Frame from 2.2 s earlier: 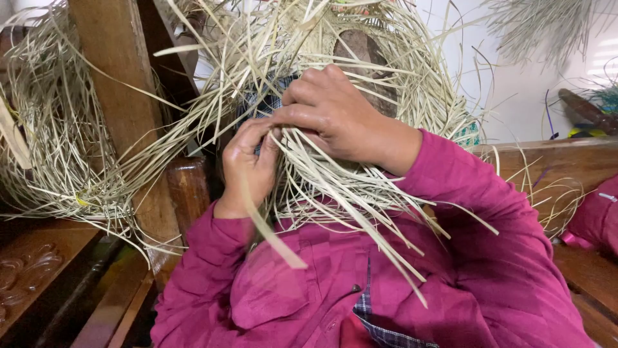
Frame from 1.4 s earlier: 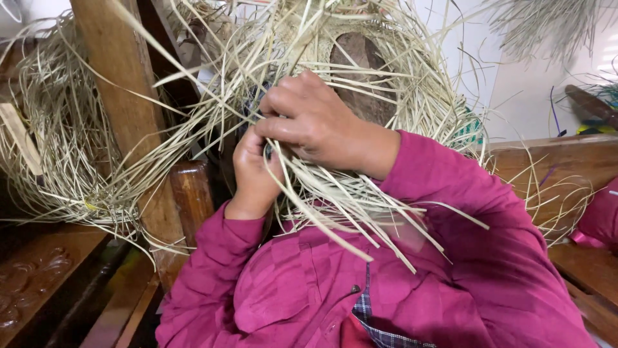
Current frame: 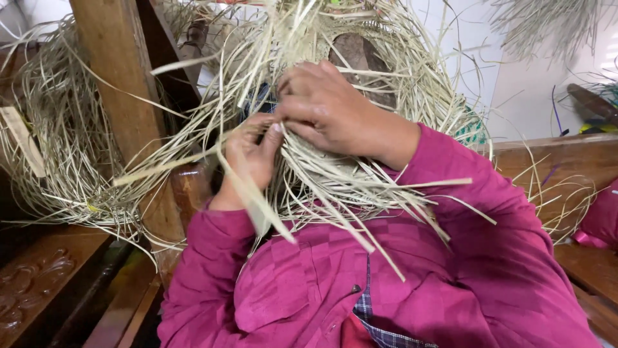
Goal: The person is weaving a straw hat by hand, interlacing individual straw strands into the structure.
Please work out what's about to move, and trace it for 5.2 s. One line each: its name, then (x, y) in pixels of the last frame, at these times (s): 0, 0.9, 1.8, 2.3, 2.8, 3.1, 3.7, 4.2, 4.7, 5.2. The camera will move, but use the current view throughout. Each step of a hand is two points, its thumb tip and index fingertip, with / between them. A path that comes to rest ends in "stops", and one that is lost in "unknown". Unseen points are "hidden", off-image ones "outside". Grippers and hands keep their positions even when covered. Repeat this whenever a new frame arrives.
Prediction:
partly woven straw hat: (348, 97) (357, 95) (353, 99) (349, 98) (349, 95) (344, 99) (331, 89) (327, 71) (333, 104) (322, 117)
left hand: (278, 127)/(283, 120) (284, 115)/(286, 122) (288, 129)/(281, 143) (285, 126)/(279, 135) (292, 108)/(285, 114) (283, 107)/(279, 114) (289, 105)/(282, 103) (259, 115)/(263, 106) (292, 147)/(291, 134) (273, 154)/(265, 153)
right hand: (282, 125)/(282, 119) (292, 166)/(286, 135) (321, 94)/(318, 97) (315, 137)/(316, 120) (315, 147)/(313, 135) (355, 152)/(352, 153) (365, 70)/(359, 65) (362, 53)/(361, 63) (373, 98)/(368, 105) (359, 117)/(346, 119)

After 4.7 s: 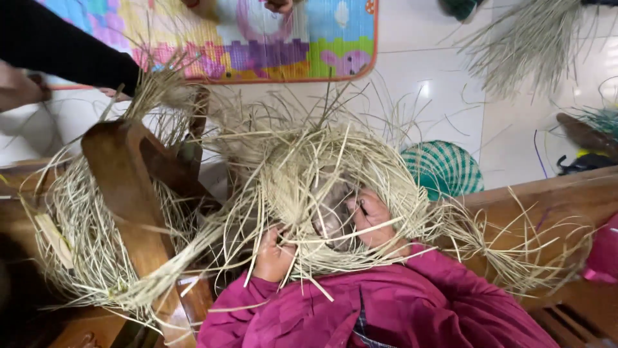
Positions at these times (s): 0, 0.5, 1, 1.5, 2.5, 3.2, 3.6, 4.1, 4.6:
partly woven straw hat: (321, 201) (312, 213) (312, 216) (319, 218) (335, 221) (342, 243) (345, 247) (342, 241) (339, 243)
left hand: (290, 236)/(288, 224) (274, 245)/(267, 244) (286, 249)/(268, 241) (284, 245)/(277, 241) (290, 248)/(280, 247) (297, 251)/(286, 244) (256, 258)/(268, 257) (279, 256)/(286, 256) (307, 260)/(286, 237)
right hand: (352, 203)/(349, 206) (343, 215)/(332, 217) (339, 217)/(339, 216) (344, 215)/(343, 213) (425, 233)/(418, 226) (313, 332)/(318, 323) (318, 320)/(321, 312) stops

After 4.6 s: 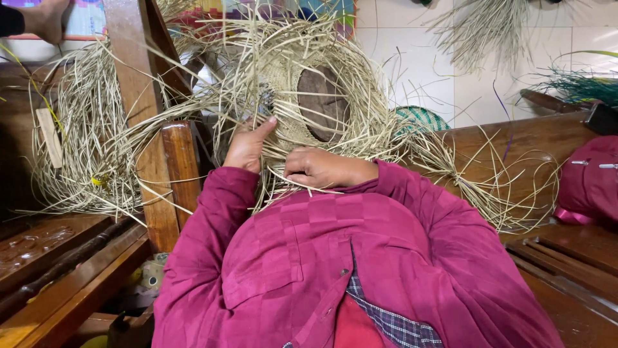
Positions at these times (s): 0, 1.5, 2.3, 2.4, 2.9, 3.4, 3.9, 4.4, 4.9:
left hand: (279, 122)/(261, 117) (278, 117)/(271, 122) (276, 118)/(273, 115) (284, 121)/(277, 119) (258, 116)/(260, 125) (257, 128)/(261, 141) (270, 131)/(251, 133) (265, 135)/(255, 131) (264, 130)/(258, 129)
right hand: (287, 180)/(289, 179) (326, 106)/(319, 97) (278, 124)/(284, 114) (272, 126)/(282, 117) (240, 203)/(246, 199) (237, 218)/(244, 212) (239, 219)/(244, 214) (277, 127)/(274, 124) (284, 138)/(282, 113)

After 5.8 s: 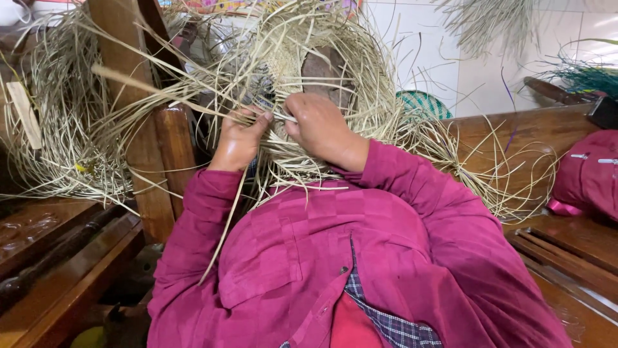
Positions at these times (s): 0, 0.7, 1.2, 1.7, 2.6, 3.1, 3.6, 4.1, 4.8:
left hand: (271, 113)/(265, 114) (271, 114)/(273, 119) (272, 114)/(275, 123) (271, 113)/(274, 120) (265, 116)/(268, 120) (272, 114)/(270, 121) (264, 115)/(266, 116) (265, 113)/(267, 110) (267, 111)/(272, 109)
right hand: (287, 125)/(293, 116) (277, 128)/(286, 117) (279, 132)/(288, 125) (280, 126)/(289, 120) (464, 127)/(453, 129) (291, 109)/(278, 99) (291, 111)/(287, 99) (287, 117)/(278, 95) (290, 99)/(262, 106)

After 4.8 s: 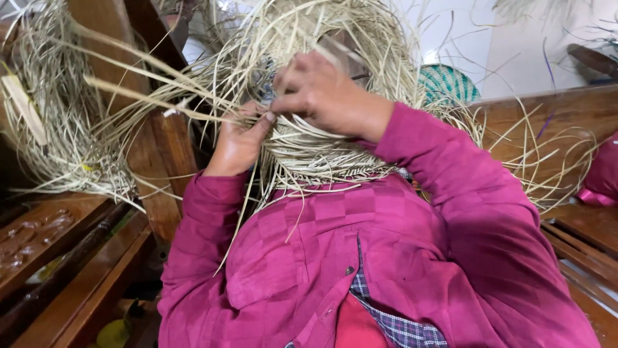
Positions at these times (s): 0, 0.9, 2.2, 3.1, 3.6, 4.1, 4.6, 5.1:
left hand: (274, 114)/(280, 110) (272, 112)/(274, 114) (275, 111)/(269, 109) (270, 108)/(258, 110) (271, 104)/(268, 103) (270, 107)/(264, 99) (273, 97)/(268, 89) (268, 111)/(263, 94)
right hand: (300, 99)/(269, 109) (289, 108)/(270, 113) (274, 116)/(268, 115) (275, 101)/(274, 94) (292, 116)/(278, 104) (257, 83)/(253, 83) (277, 91)/(273, 81) (261, 57)/(258, 49)

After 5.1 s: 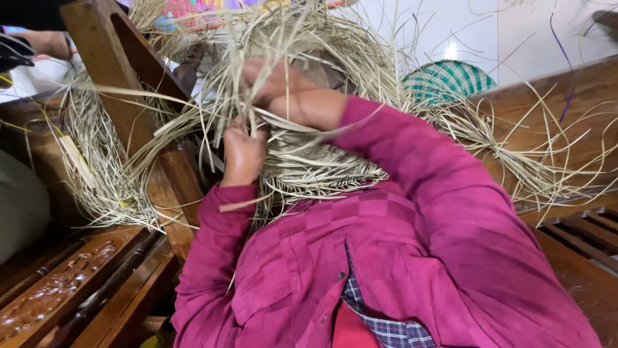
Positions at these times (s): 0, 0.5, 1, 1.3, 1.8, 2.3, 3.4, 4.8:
partly woven straw hat: (311, 97) (313, 97) (311, 99) (310, 100) (313, 104) (306, 107) (304, 110) (302, 110)
left hand: (261, 136)/(256, 121) (263, 121)/(260, 111) (267, 101)/(264, 110) (158, 102)/(201, 101) (257, 144)/(256, 144) (257, 144)/(255, 136) (257, 144)/(257, 140) (257, 145)/(257, 144)
right hand: (240, 91)/(238, 85) (264, 97)/(269, 107) (275, 118)/(261, 118) (284, 127)/(270, 129) (306, 136)/(296, 130) (269, 141)/(277, 134) (268, 141)/(273, 139) (255, 142)/(253, 139)

